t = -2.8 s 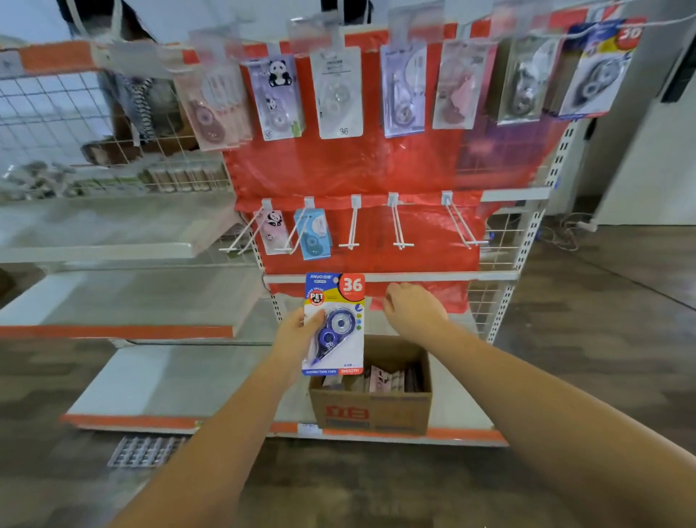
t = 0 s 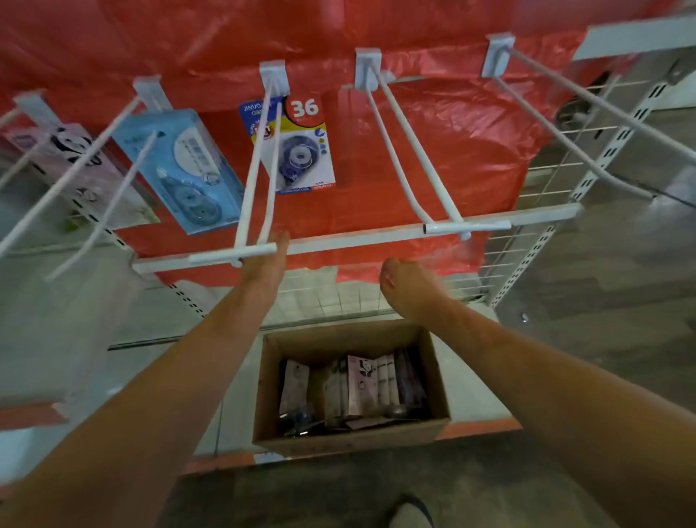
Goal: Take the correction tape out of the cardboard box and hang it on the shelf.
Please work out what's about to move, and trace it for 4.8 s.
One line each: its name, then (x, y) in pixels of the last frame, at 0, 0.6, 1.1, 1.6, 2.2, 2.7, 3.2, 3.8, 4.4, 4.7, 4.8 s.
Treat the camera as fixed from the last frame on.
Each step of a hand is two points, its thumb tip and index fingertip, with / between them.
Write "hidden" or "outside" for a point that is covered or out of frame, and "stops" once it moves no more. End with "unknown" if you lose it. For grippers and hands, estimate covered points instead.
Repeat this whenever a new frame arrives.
pink panda correction tape pack: (362, 385) (362, 385) (363, 385) (365, 382) (360, 381) (346, 374) (300, 313) (233, 314) (202, 315) (95, 325) (62, 334)
purple correction tape pack: (407, 379) (407, 379) (407, 379) (405, 384) (404, 378) (402, 371) (362, 310) (304, 295) (289, 299) (243, 315) (224, 325)
left hand: (285, 227)/(279, 236) (349, 349)/(343, 358) (355, 371)/(347, 378) (367, 376)/(367, 372) (359, 381)/(363, 374) (349, 363)/(356, 360) (283, 293)/(296, 285) (203, 287)/(221, 282) (166, 286)/(187, 281) (34, 293)/(65, 287) outside/(28, 296)
right hand: (382, 271)/(385, 274) (388, 350)/(390, 343) (398, 363)/(404, 365) (394, 363)/(399, 360) (398, 375)/(400, 365) (394, 360)/(390, 360) (369, 297)/(358, 299) (317, 272)/(304, 277) (304, 275)/(287, 273) (261, 283)/(242, 288) (244, 290)/(224, 295)

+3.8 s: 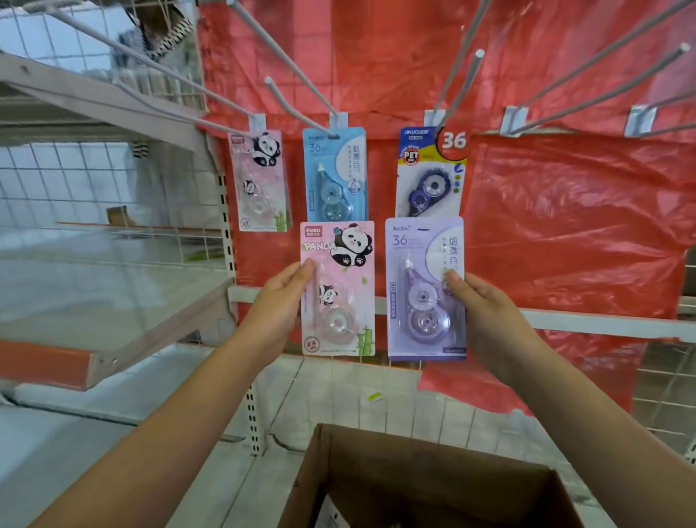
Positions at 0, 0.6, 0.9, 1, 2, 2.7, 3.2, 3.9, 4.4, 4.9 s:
pink panda correction tape pack: (337, 288) (306, 275) (223, 215) (197, 200) (145, 166) (209, 176) (257, 180) stops
purple correction tape pack: (425, 288) (411, 281) (371, 251) (351, 246) (305, 246) (248, 250) (375, 279) (422, 315) (464, 315) hidden
left hand: (314, 259)/(333, 262) (284, 241)/(302, 248) (194, 181)/(217, 189) (167, 165)/(191, 176) (110, 128)/(137, 142) (194, 157)/(210, 177) (226, 160)/(238, 179) (343, 322)/(335, 339) (375, 308)/(359, 343) unknown
right hand: (443, 273)/(424, 278) (431, 262)/(408, 264) (395, 232)/(370, 237) (378, 227)/(355, 229) (332, 224)/(308, 223) (277, 231)/(257, 240) (393, 258)/(375, 274) (436, 301)/(421, 315) (499, 304)/(477, 330) unknown

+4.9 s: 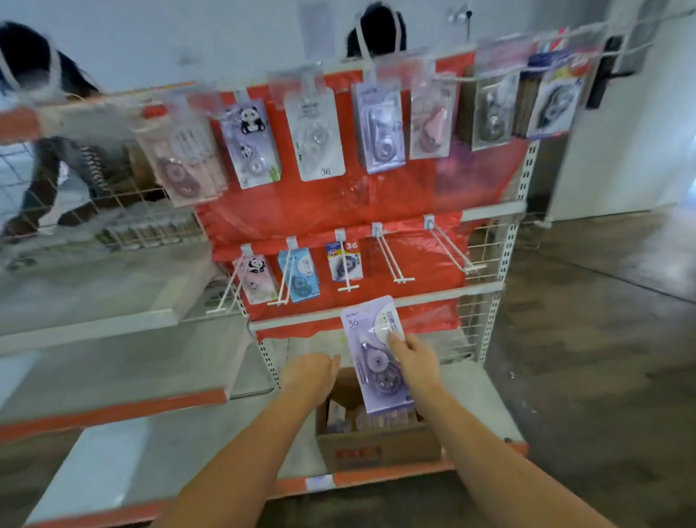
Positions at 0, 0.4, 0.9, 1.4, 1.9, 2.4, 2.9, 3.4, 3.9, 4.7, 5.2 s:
purple correction tape pack: (377, 354) (401, 223) (433, 140) (413, 141) (405, 127) (390, 121) (376, 116) (384, 114) hidden hidden hidden
left hand: (337, 352)/(326, 366) (338, 249)/(323, 265) (364, 216)/(353, 228) (365, 226)/(356, 238) (352, 228)/(343, 245) (342, 240)/(331, 255) (315, 239)/(307, 252) (336, 303)/(334, 309) (346, 369)/(340, 375) (363, 406)/(355, 406) (372, 417)/(367, 425)
right hand: (387, 335)/(383, 344) (416, 199)/(410, 224) (449, 109)/(445, 142) (424, 121)/(430, 141) (420, 108)/(423, 129) (402, 103)/(397, 119) (390, 131)/(385, 156) (367, 282)/(366, 291) (400, 373)/(405, 377) (405, 397)/(410, 396) (407, 404)/(409, 404)

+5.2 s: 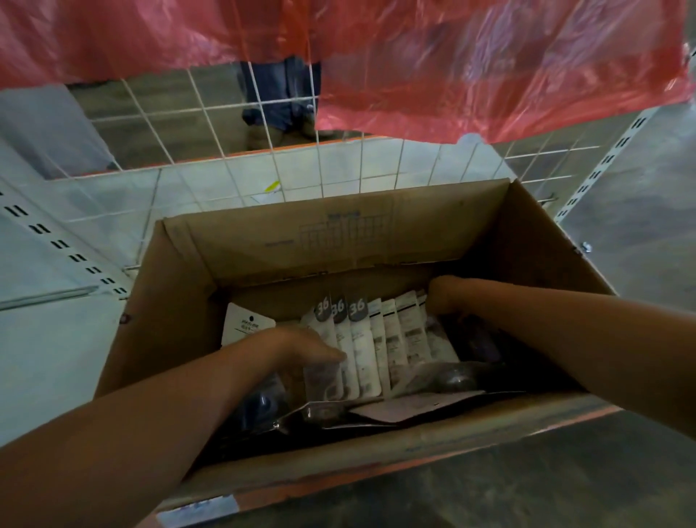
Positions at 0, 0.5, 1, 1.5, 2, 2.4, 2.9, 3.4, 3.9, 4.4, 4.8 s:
blue and white 36 correction tape pack: (321, 351) (301, 348) (316, 341) (324, 346) (258, 249) hidden hidden hidden hidden hidden hidden
pink panda correction tape pack: (437, 332) (392, 333) (381, 334) (401, 328) (392, 258) hidden hidden hidden hidden hidden hidden
left hand: (342, 353)/(328, 372) (309, 344)/(312, 355) (326, 327)/(322, 335) (315, 321)/(323, 321) (233, 218)/(244, 226) unknown
right hand: (428, 315)/(428, 314) (382, 328)/(387, 348) (363, 339)/(370, 334) (395, 333)/(366, 319) (443, 259)/(364, 237) unknown

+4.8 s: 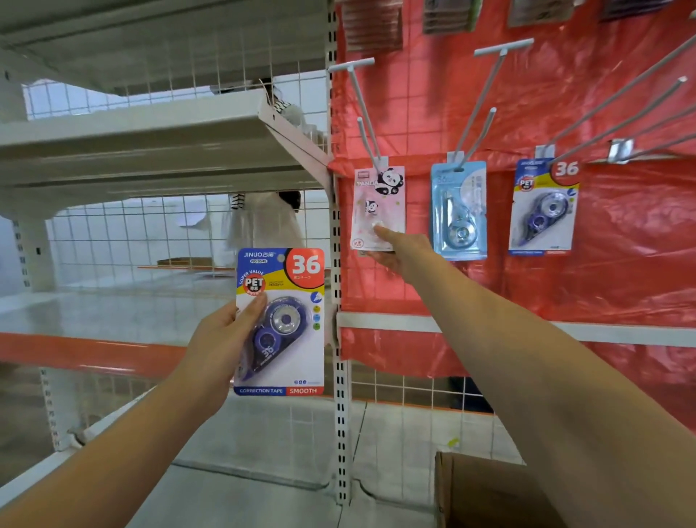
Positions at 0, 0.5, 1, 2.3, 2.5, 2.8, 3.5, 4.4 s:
blue and white 36 correction tape pack: (280, 322) (308, 325) (447, 288) (591, 194) (594, 191) (572, 203) hidden hidden
left hand: (264, 292)/(275, 301) (296, 293)/(306, 304) (445, 258)/(452, 267) (596, 187)/(592, 202) (611, 230)/(599, 233) (573, 230)/(571, 243) (552, 401)/(557, 404) outside
right hand: (369, 229)/(381, 240) (373, 263)/(378, 270) (486, 304)/(479, 299) (617, 356)/(609, 350) (628, 377)/(617, 378) (631, 396)/(635, 409) (626, 491)/(623, 494) outside

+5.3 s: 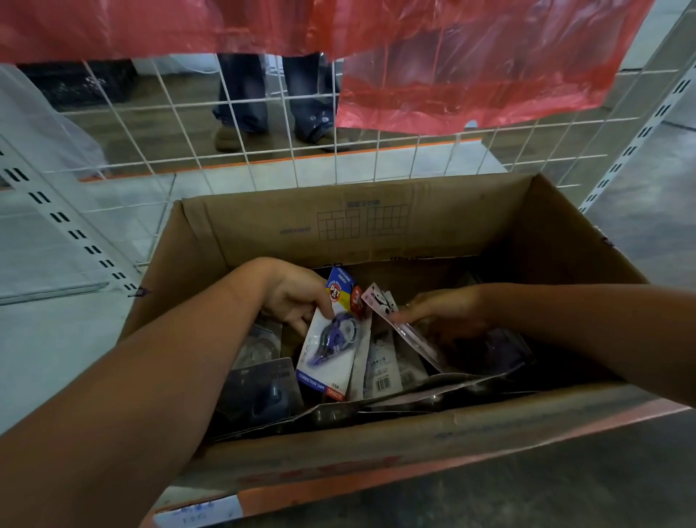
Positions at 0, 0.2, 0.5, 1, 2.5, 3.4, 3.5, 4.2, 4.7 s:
blue and white 36 correction tape pack: (333, 335) (340, 337) (348, 341) (332, 152) hidden hidden hidden hidden hidden
pink panda correction tape pack: (405, 329) (415, 321) (431, 320) (550, 61) hidden hidden hidden hidden hidden
left hand: (329, 317)/(347, 316) (335, 320)/(356, 315) (345, 327)/(365, 323) (325, 110)/(341, 115) unknown
right hand: (390, 323)/(398, 335) (400, 322)/(402, 322) (436, 325)/(419, 319) (530, 68)/(497, 81) unknown

